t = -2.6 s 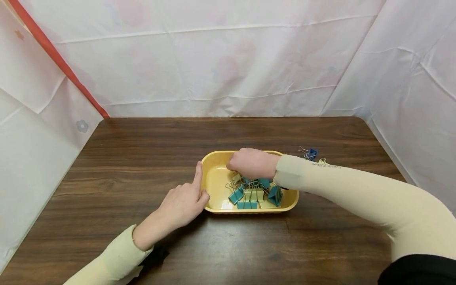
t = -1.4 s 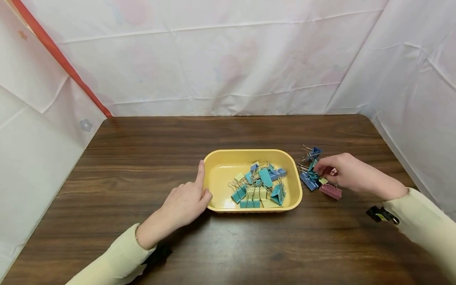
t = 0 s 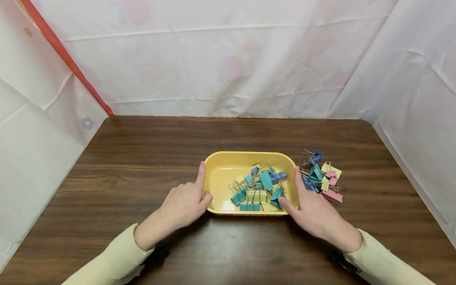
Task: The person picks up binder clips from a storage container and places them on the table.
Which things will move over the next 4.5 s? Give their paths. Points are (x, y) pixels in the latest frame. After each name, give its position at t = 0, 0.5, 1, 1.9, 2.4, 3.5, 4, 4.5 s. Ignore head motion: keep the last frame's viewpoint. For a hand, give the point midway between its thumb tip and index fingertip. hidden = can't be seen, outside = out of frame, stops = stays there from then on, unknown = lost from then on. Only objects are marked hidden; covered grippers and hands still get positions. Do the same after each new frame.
small yellow binder clip: (239, 180) (239, 180) (239, 180) (240, 181) hidden (172, 180) stops
left hand: (199, 177) (200, 165) (227, 173) (233, 181) (226, 179) (159, 179) (201, 163) (235, 181)

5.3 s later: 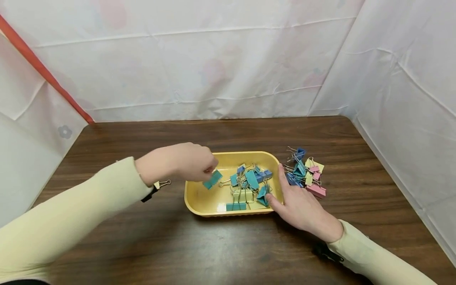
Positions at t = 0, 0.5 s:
medium teal binder clip: (212, 180) (173, 162)
left hand: (197, 173) (156, 158)

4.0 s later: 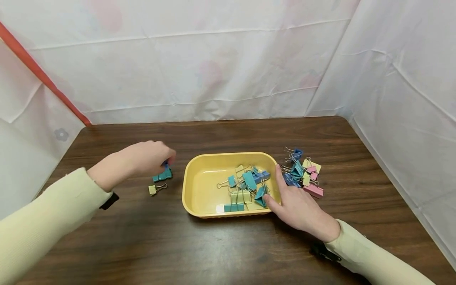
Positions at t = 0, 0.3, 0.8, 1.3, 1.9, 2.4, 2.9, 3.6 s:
small blue binder clip: (166, 163) (160, 177) (167, 185) stops
large teal binder clip: (234, 207) (234, 207) (234, 207) (234, 207) hidden hidden (229, 205) (177, 164)
left hand: (157, 167) (152, 179) (162, 167) (223, 185) (233, 208) (232, 203) (224, 198) (167, 167)

